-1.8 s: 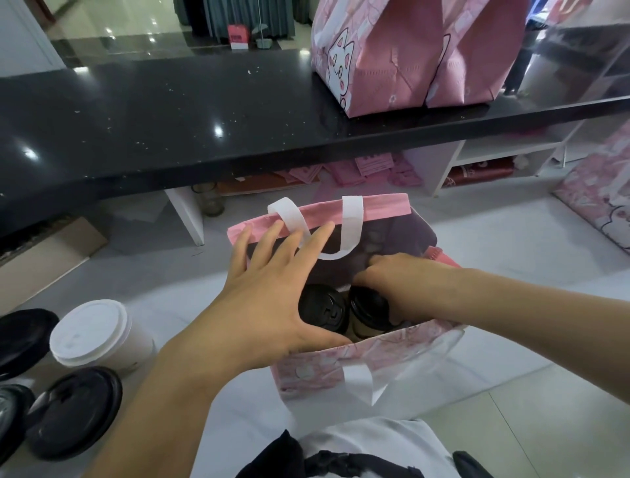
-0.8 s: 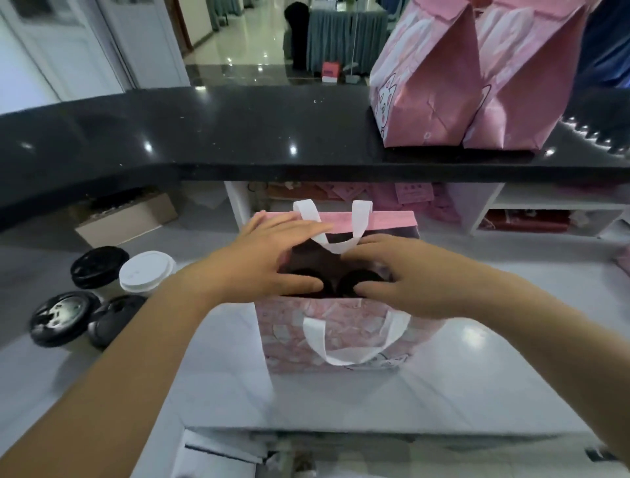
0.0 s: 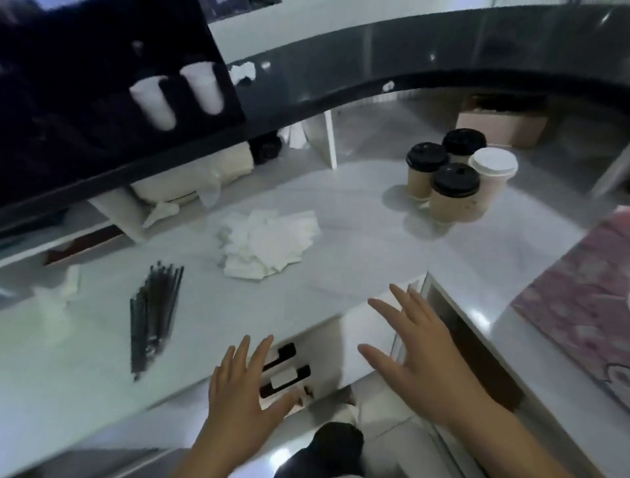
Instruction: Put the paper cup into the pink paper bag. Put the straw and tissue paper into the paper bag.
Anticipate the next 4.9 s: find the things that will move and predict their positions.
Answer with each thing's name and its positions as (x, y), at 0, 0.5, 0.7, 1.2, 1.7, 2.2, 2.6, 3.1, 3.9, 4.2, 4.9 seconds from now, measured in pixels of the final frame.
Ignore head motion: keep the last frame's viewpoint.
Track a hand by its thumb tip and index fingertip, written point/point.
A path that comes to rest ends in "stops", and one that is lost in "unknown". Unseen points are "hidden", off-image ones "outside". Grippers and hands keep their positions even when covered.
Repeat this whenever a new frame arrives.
white tissue paper: hidden hidden hidden hidden (253, 235) (300, 227) (330, 212) (320, 223) (317, 227) (313, 231) (304, 234)
white tissue paper: hidden hidden hidden hidden hidden hidden (267, 241) (266, 227) (266, 262) (267, 264) (274, 245)
left hand: (295, 397)/(273, 332) (257, 316)/(243, 280) (263, 278)/(264, 256) (266, 266)/(268, 257) (259, 250)/(261, 245) (259, 241)/(263, 228) (256, 235)/(252, 229) (242, 225)/(241, 221) (241, 260)/(242, 260) (270, 280)/(244, 259) (263, 255)/(264, 248)
right hand: (358, 341)/(365, 290) (317, 294)/(329, 264) (317, 296)/(329, 269) (315, 291)/(329, 266) (300, 258)/(300, 224) (308, 224)/(303, 226) (331, 211)/(326, 210) (327, 218)/(323, 217) (322, 227)/(317, 224) (320, 229)/(316, 227) (310, 227)/(303, 229)

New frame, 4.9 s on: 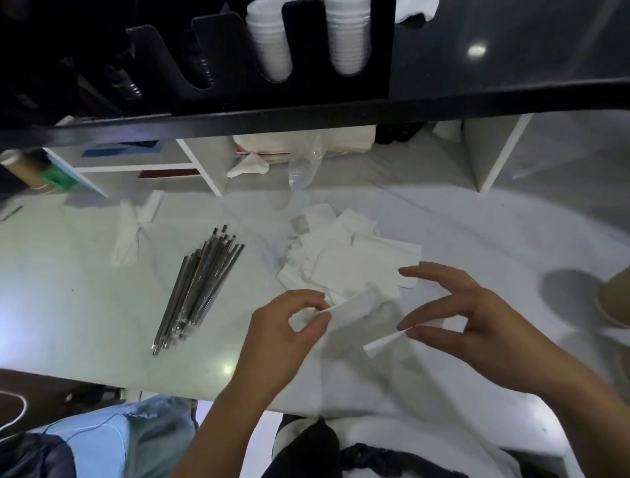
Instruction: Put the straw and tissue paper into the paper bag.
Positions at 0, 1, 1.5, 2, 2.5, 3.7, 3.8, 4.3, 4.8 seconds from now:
white tissue paper: (396, 340) (348, 321) (289, 318) (265, 331) (306, 311) (281, 332) stops
white tissue paper: (346, 310) (326, 324) (280, 327) (254, 339) (306, 311) (281, 332) stops
pair of wrapped black straws: hidden hidden hidden hidden hidden (225, 309) (230, 316) (263, 331) (273, 327)
left hand: (327, 316)/(331, 312) (336, 331)/(330, 303) (254, 304)/(265, 291) (246, 320)/(254, 304) (231, 267)/(227, 262) (241, 275)/(245, 272) (243, 279)/(253, 270) (270, 287)/(275, 276) (277, 292)/(282, 275)
right hand: (410, 335)/(398, 332) (345, 310)/(333, 276) (311, 296)/(298, 304) (272, 316)/(268, 315) (296, 320)/(290, 322) (299, 329)/(279, 329) (297, 330)/(281, 327) (268, 323)/(276, 318) (282, 330)/(273, 316)

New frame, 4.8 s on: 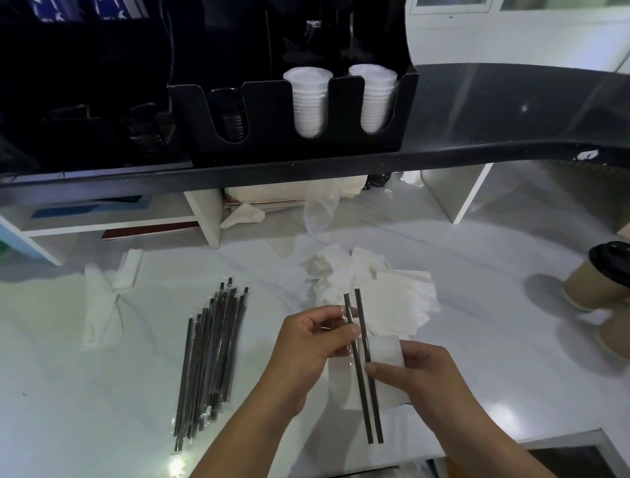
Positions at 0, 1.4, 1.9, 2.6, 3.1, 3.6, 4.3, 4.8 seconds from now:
white tissue paper: (372, 373) (369, 416) outside outside hidden hidden hidden hidden
white tissue paper: (372, 373) (360, 418) (439, 477) outside hidden hidden hidden hidden
pair of wrapped black straws: (364, 367) (376, 409) outside outside hidden hidden hidden hidden
left hand: (359, 329)/(361, 312) (355, 349)/(369, 343) outside/(447, 467) outside unknown
right hand: (371, 369)/(361, 355) (376, 408)/(370, 387) outside/(477, 416) outside unknown

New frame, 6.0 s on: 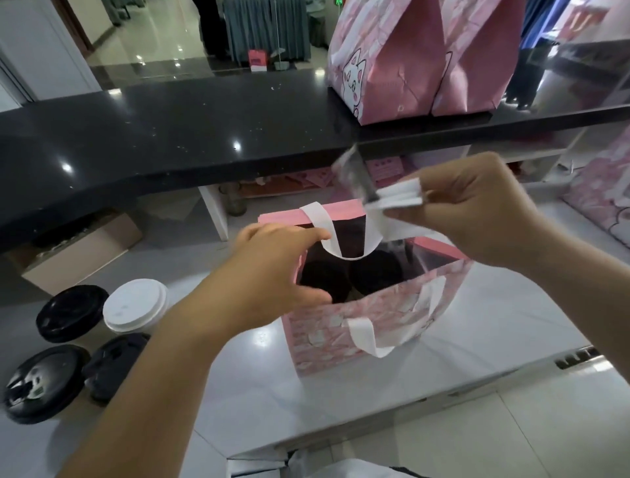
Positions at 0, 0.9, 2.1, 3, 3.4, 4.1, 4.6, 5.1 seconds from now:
pink paper bag with white handles: (364, 301) (364, 301) (357, 287) (389, 288) stops
left hand: (332, 292)/(335, 226) (353, 320)/(328, 203) (335, 225)/(351, 220) (350, 280)/(325, 214) (343, 265)/(344, 235) (334, 283)/(337, 265) (374, 263)/(355, 238) (373, 297)/(359, 258)
right hand: (387, 208)/(375, 193) (416, 260)/(393, 213) (422, 254)/(406, 219) (433, 225)/(433, 217) (433, 221)/(441, 203) (433, 224)/(440, 220) stops

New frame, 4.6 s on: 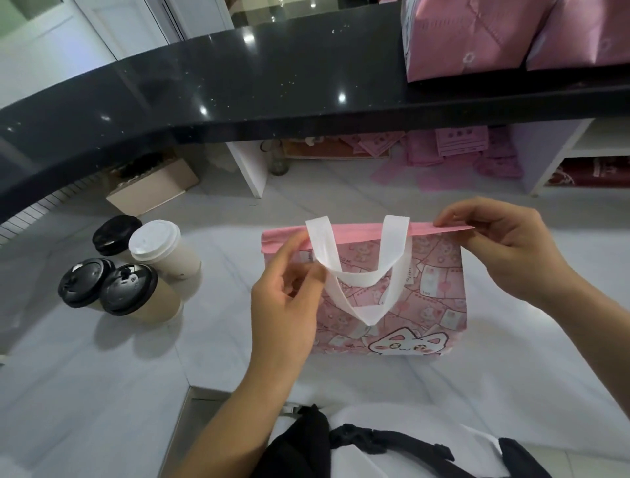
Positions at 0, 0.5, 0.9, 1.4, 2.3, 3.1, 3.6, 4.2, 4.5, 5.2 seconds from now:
left hand: (327, 261)/(315, 228) (328, 298)/(322, 250) (326, 285)/(335, 255) (424, 268)/(393, 264) (400, 332)/(391, 329) (297, 247)/(312, 234) (293, 256)/(310, 241) (346, 259)/(352, 236) (340, 258)/(344, 249) (283, 260)/(296, 249)
right hand: (449, 232)/(441, 230) (454, 232)/(442, 230) (454, 236)/(441, 231) (458, 236)/(439, 228) (438, 248)/(433, 224) (422, 255)/(417, 252) (470, 260)/(458, 266) (402, 255)/(404, 251) (403, 257)/(406, 260) (471, 263)/(460, 257)

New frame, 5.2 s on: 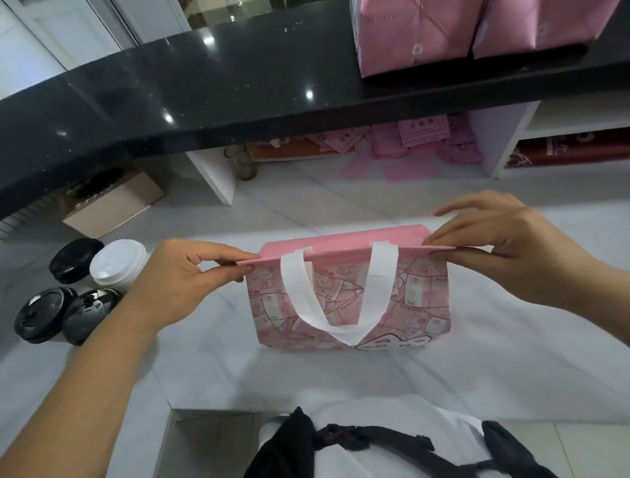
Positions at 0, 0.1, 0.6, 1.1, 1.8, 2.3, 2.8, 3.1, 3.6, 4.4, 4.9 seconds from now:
pink paper bag with white handles: (349, 293) (350, 292) (348, 289) (348, 297) (343, 281) (338, 277) (340, 281) (388, 307) outside outside outside
left hand: (250, 269)/(262, 258) (251, 271)/(261, 259) (269, 323)/(269, 317) (256, 331)/(261, 317) (283, 306)/(282, 278) (305, 350)/(285, 293) (295, 346)/(285, 294) (332, 372)/(329, 315) outside outside outside
right hand: (436, 253)/(426, 248) (438, 247)/(427, 245) (468, 332)/(455, 319) (444, 328)/(446, 330) (421, 327)/(435, 284) (392, 355)/(400, 307) (399, 357)/(398, 311) (449, 396)/(454, 349) outside outside outside

